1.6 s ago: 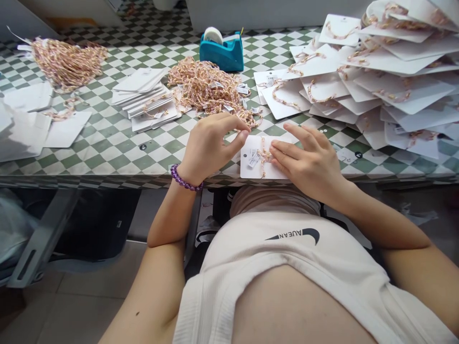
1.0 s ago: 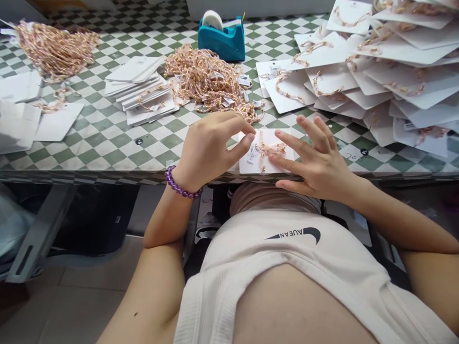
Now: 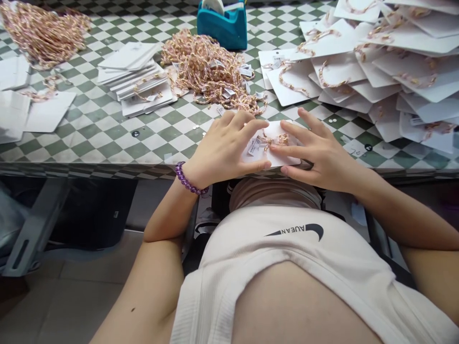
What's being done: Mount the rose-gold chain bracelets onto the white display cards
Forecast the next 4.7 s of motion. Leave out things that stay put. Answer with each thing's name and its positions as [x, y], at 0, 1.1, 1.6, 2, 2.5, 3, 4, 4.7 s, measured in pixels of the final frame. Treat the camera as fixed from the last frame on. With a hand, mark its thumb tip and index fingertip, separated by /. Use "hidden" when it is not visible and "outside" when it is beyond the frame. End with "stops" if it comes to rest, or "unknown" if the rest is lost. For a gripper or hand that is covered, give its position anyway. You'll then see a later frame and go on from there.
white display card with rose-gold chain attached: [271, 144] [271, 145] [271, 145] [271, 145] [271, 145] [334, 81] [316, 88] [301, 111]
left hand: [266, 161]/[269, 127] [282, 124]/[274, 137] [283, 132]/[273, 141] [273, 105]/[278, 116] [266, 98]/[274, 99] [249, 94]/[261, 90] [288, 149]/[312, 130] [292, 155]/[320, 124]
right hand: [285, 166]/[268, 151] [283, 162]/[268, 152] [284, 162]/[270, 153] [296, 149]/[282, 125] [279, 169]/[276, 157] [335, 112]/[328, 115] [333, 116]/[329, 111] [328, 118]/[318, 113]

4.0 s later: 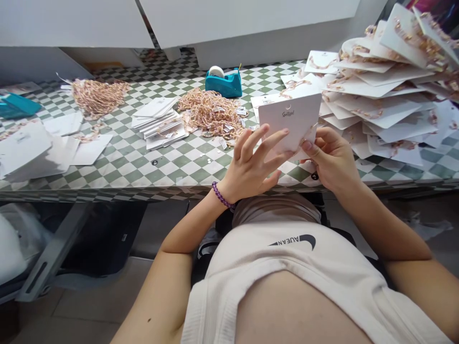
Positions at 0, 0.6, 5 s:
white display card with rose-gold chain attached: [290, 124] [282, 140] hidden
right hand: [303, 143]/[304, 139] [301, 144]/[296, 140] [359, 246]/[345, 242]

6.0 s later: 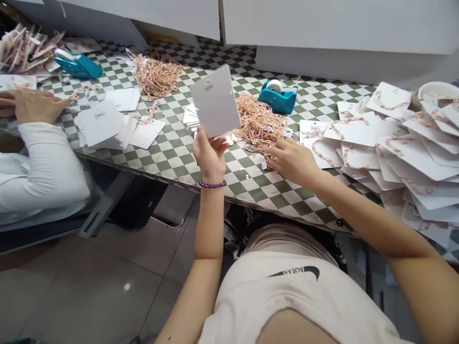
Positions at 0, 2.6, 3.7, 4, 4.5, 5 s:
white display card: [216, 101] [258, 128] [267, 135] [263, 142] [265, 148] [273, 153]
rose-gold chain bracelet: hidden hidden [261, 133] [261, 142] [265, 148] [266, 167]
left hand: [198, 126]/[211, 126] [250, 143]/[255, 137] [244, 146]/[246, 128] [244, 139]/[250, 130] [253, 148]/[257, 134] [258, 153]/[258, 135]

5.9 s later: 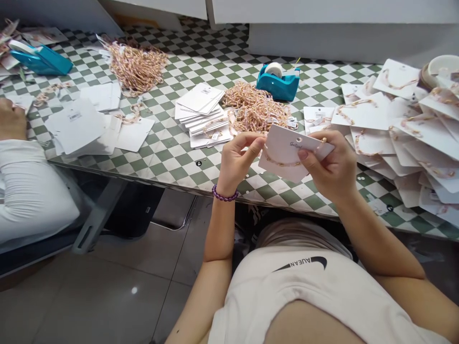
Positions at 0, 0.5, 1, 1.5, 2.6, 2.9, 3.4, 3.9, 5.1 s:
white display card: [293, 155] [288, 155] [285, 159] [289, 156] [290, 145] [268, 125] [258, 119] [257, 123] [249, 127]
rose-gold chain bracelet: [283, 162] [278, 164] [275, 166] [276, 167] [283, 158] [268, 158] [265, 153] [259, 142] [258, 144]
left hand: [266, 140]/[267, 141] [262, 135]/[261, 147] [260, 135]/[258, 151] [256, 141]/[258, 149] [271, 147]/[268, 138] [249, 135]/[248, 125] [231, 126]/[235, 121] [228, 126]/[236, 120] [233, 127]/[235, 122]
right hand: [299, 149]/[302, 141] [296, 155]/[298, 148] [290, 160]/[293, 152] [297, 157]/[301, 151] [303, 132]/[305, 128] [310, 128]/[301, 122] [294, 156]/[294, 159] [283, 116]/[284, 118] [272, 120]/[269, 126]

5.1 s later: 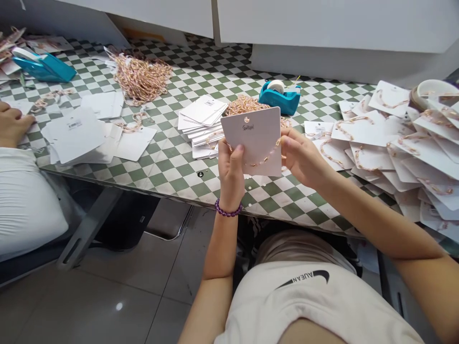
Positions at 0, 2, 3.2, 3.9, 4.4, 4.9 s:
white display card: [255, 142] hidden [289, 175] [285, 169] [266, 165] [274, 151]
rose-gold chain bracelet: [263, 159] [248, 204] [298, 178] [296, 177] [274, 172] [284, 154]
right hand: [279, 138]/[274, 141] [274, 200]/[278, 208] [296, 162]/[280, 158] [283, 161]/[261, 135] [263, 159]/[240, 144] [291, 164]/[279, 145]

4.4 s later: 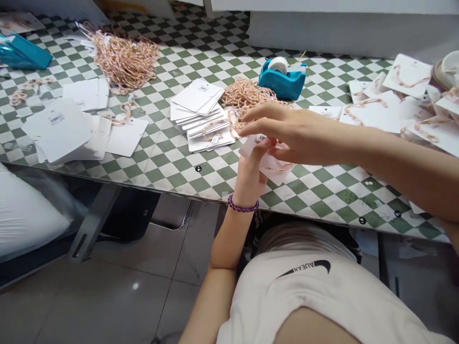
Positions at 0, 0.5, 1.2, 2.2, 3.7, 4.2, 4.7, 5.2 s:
white display card: [268, 159] [278, 143] [350, 144] [312, 184] stops
rose-gold chain bracelet: [276, 165] [288, 146] [340, 160] [313, 189] [312, 184] [314, 184] [306, 185] [301, 183]
left hand: [269, 132]/[275, 134] [286, 144]/[281, 148] [334, 138]/[324, 148] [314, 201]/[312, 164] [303, 188]/[307, 176] [305, 188]/[306, 176] [304, 186]/[304, 182] [296, 181]/[297, 182]
right hand: [264, 151]/[239, 136] [295, 157]/[283, 137] [325, 171]/[358, 137] [311, 195]/[308, 187] [318, 192]/[313, 188] [316, 187]/[316, 183] [314, 189]/[306, 188] [312, 188]/[304, 186]

